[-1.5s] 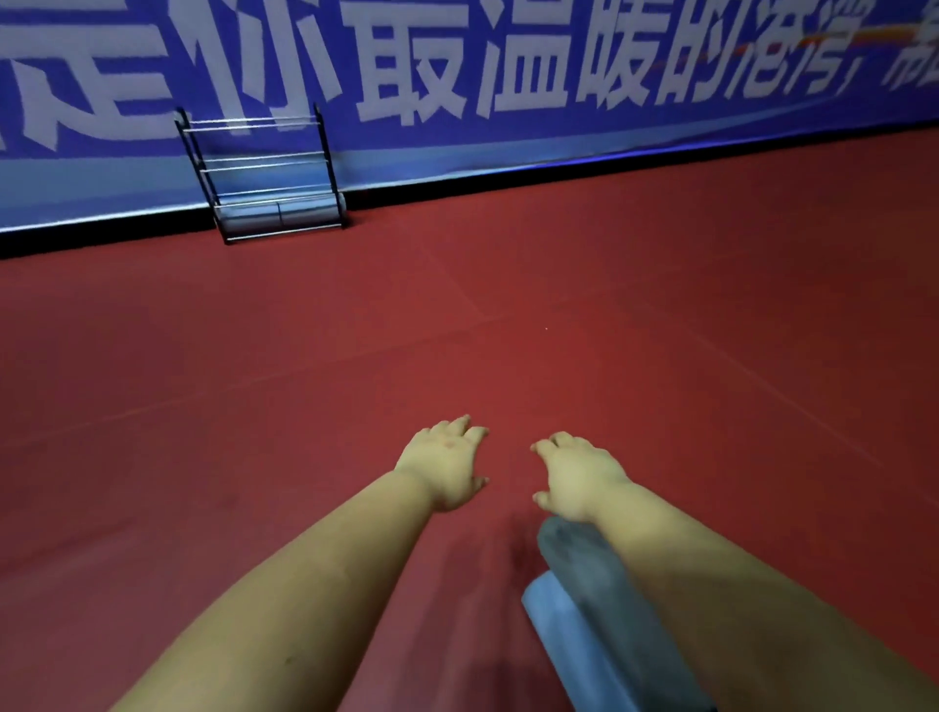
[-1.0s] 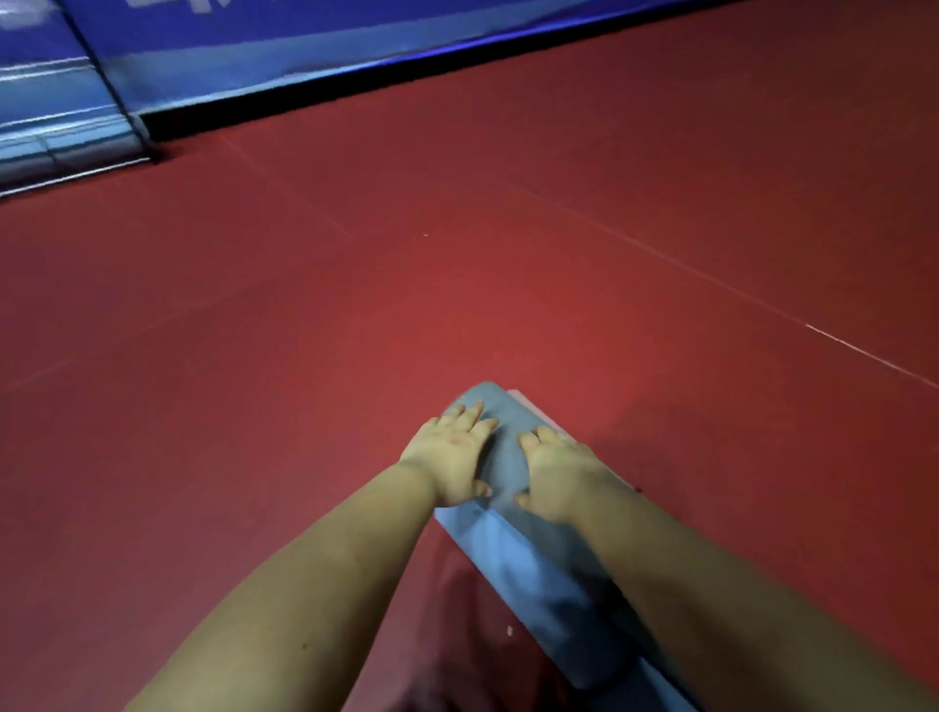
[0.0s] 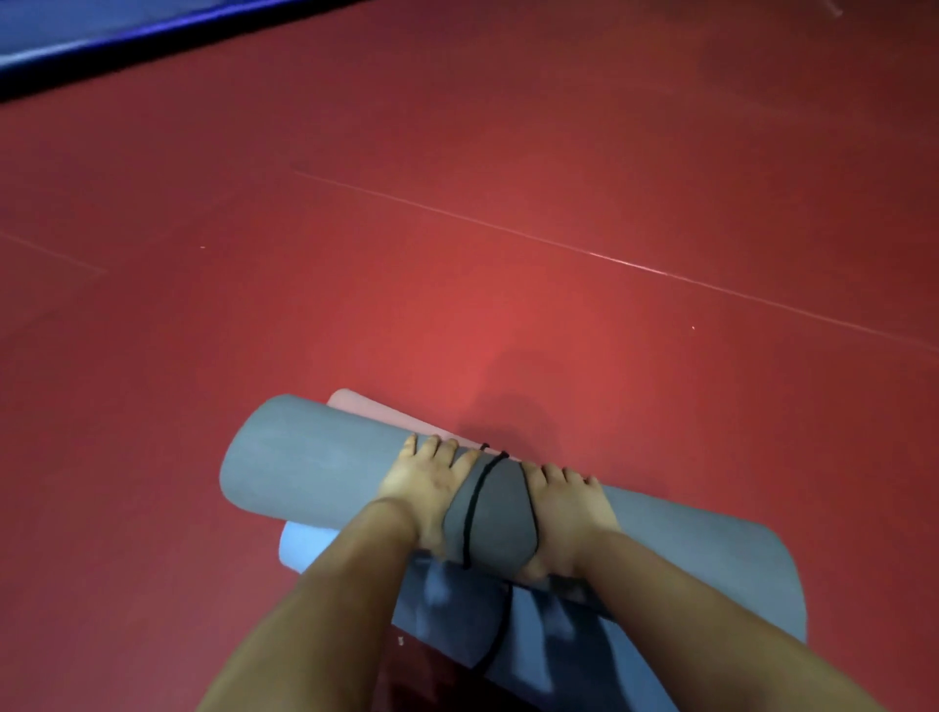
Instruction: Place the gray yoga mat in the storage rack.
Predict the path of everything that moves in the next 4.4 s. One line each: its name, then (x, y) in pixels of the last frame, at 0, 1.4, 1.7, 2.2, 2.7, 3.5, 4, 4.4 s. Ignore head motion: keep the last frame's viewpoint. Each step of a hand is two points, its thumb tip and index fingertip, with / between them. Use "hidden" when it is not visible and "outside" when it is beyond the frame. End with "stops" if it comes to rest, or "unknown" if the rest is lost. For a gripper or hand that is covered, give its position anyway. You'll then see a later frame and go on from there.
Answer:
gray rolled yoga mat: (496, 514) hidden hidden hidden outside outside outside outside

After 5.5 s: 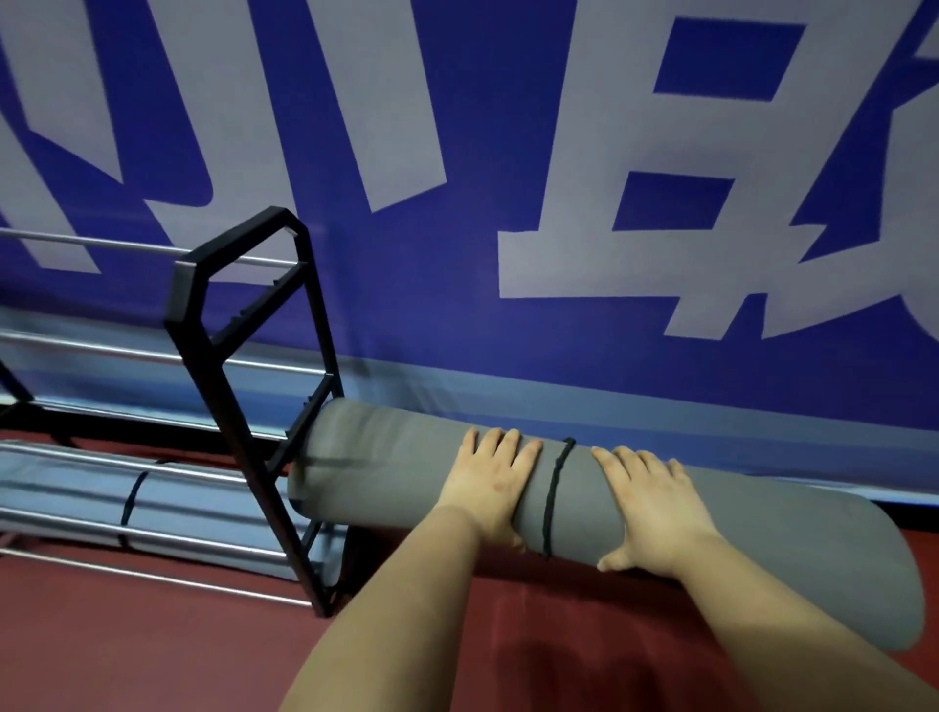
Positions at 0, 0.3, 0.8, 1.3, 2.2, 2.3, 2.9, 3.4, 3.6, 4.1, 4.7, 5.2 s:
gray rolled yoga mat: (563, 498) (556, 494) (549, 476) (558, 491) (553, 489) (553, 490) (530, 486) (446, 454) (414, 447) (409, 450) (427, 449) (417, 450)
left hand: (528, 534)/(535, 430) (521, 532)/(526, 432) (517, 514)/(520, 417) (526, 528)/(529, 432) (414, 564)/(439, 448) (424, 548)/(446, 443) (398, 517)/(421, 432) (431, 499)/(430, 388) (412, 483)/(416, 386) (398, 515)/(409, 434) (426, 481)/(434, 405) (414, 481)/(426, 395)
right hand: (591, 558)/(596, 437) (583, 554)/(587, 436) (575, 536)/(581, 423) (583, 551)/(591, 439) (582, 548)/(588, 438) (581, 551)/(590, 440) (551, 544)/(567, 442) (473, 500)/(478, 404) (430, 487)/(433, 393) (459, 504)/(477, 400) (475, 485)/(481, 404) (461, 490)/(475, 405)

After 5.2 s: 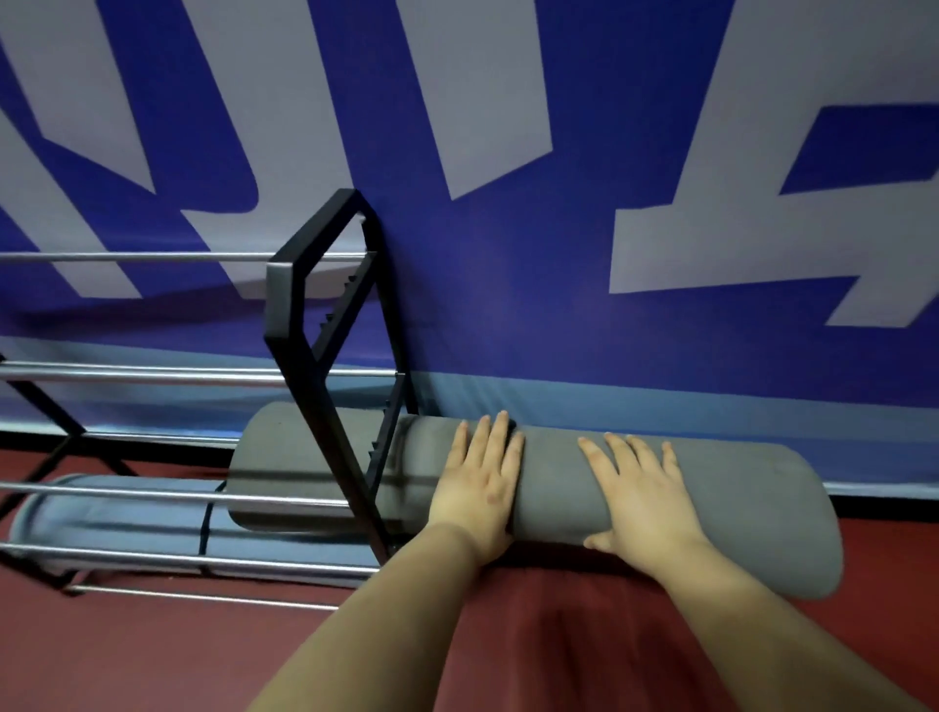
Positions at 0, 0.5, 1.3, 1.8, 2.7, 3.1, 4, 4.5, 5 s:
gray rolled yoga mat: (516, 483) (444, 478) (418, 474) (346, 467) (305, 467) (275, 469) (271, 477) (267, 465) (272, 465)
left hand: (517, 520)/(523, 416) (502, 495)/(506, 423) (505, 517)/(521, 422) (441, 475)/(452, 409) (450, 492)/(464, 408) (464, 505)/(450, 411) (247, 583)/(279, 544) (241, 561)/(251, 446) (246, 541)/(253, 445)
right hand: (575, 530)/(582, 423) (526, 529)/(536, 424) (573, 590)/(590, 469) (482, 536)/(500, 422) (504, 568)/(534, 451) (466, 577)/(498, 459) (291, 638)/(291, 567) (330, 519)/(306, 431) (333, 508)/(307, 438)

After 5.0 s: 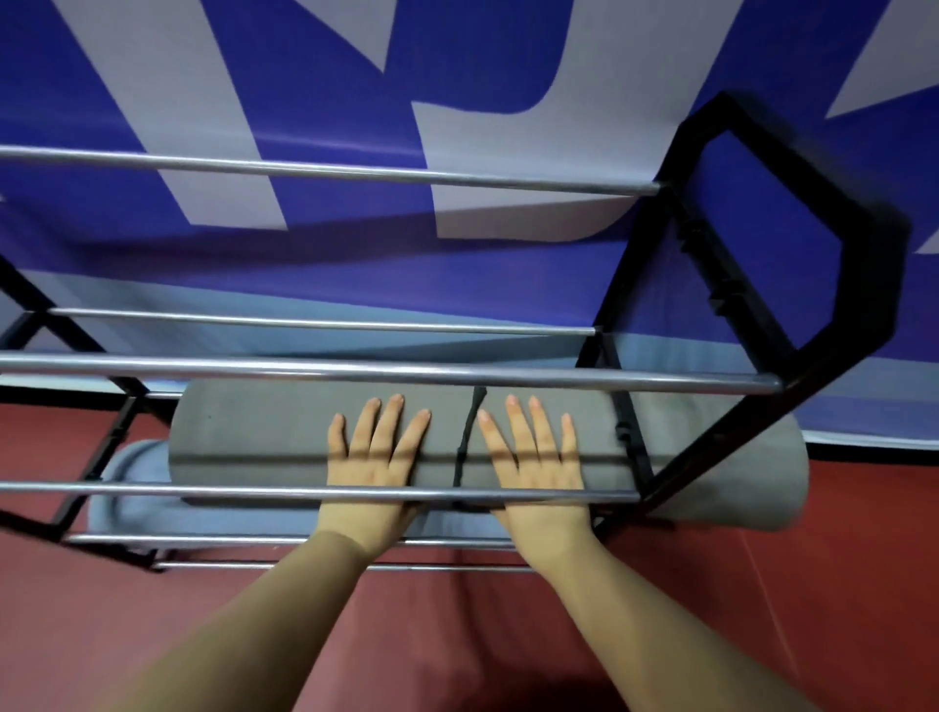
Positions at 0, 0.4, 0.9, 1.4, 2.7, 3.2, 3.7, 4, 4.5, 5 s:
gray rolled yoga mat: (469, 445) (470, 439) (466, 449) (408, 442) (336, 446) (300, 436) (334, 427) (345, 426) (357, 431) (357, 431)
left hand: (412, 522)/(414, 416) (423, 539)/(411, 421) (382, 527)/(410, 429) (338, 468)/(357, 399) (237, 479)/(264, 404) (228, 473)/(228, 393) (252, 489)/(267, 402) (254, 487)/(274, 407) (264, 548)/(310, 523) (139, 543)/(245, 435)
right hand: (504, 481)/(490, 410) (504, 465)/(492, 408) (511, 499)/(488, 420) (454, 512)/(444, 409) (381, 534)/(373, 421) (325, 482)/(304, 387) (360, 491)/(349, 393) (377, 525)/(367, 413) (377, 556)/(351, 514) (220, 572)/(229, 397)

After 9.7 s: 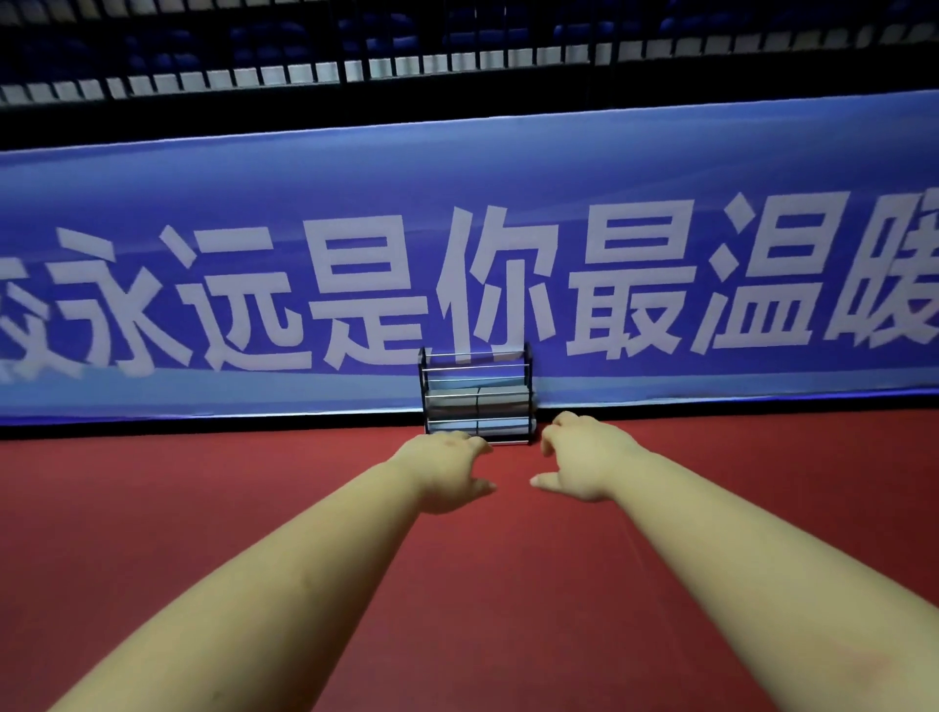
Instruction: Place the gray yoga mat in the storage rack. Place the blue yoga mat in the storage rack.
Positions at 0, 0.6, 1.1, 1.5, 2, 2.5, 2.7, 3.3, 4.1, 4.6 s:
left hand: (498, 479)/(490, 436) (349, 588)/(361, 520) outside/(274, 620) outside unknown
right hand: (526, 478)/(544, 450) (398, 575)/(428, 515) outside/(344, 649) outside unknown

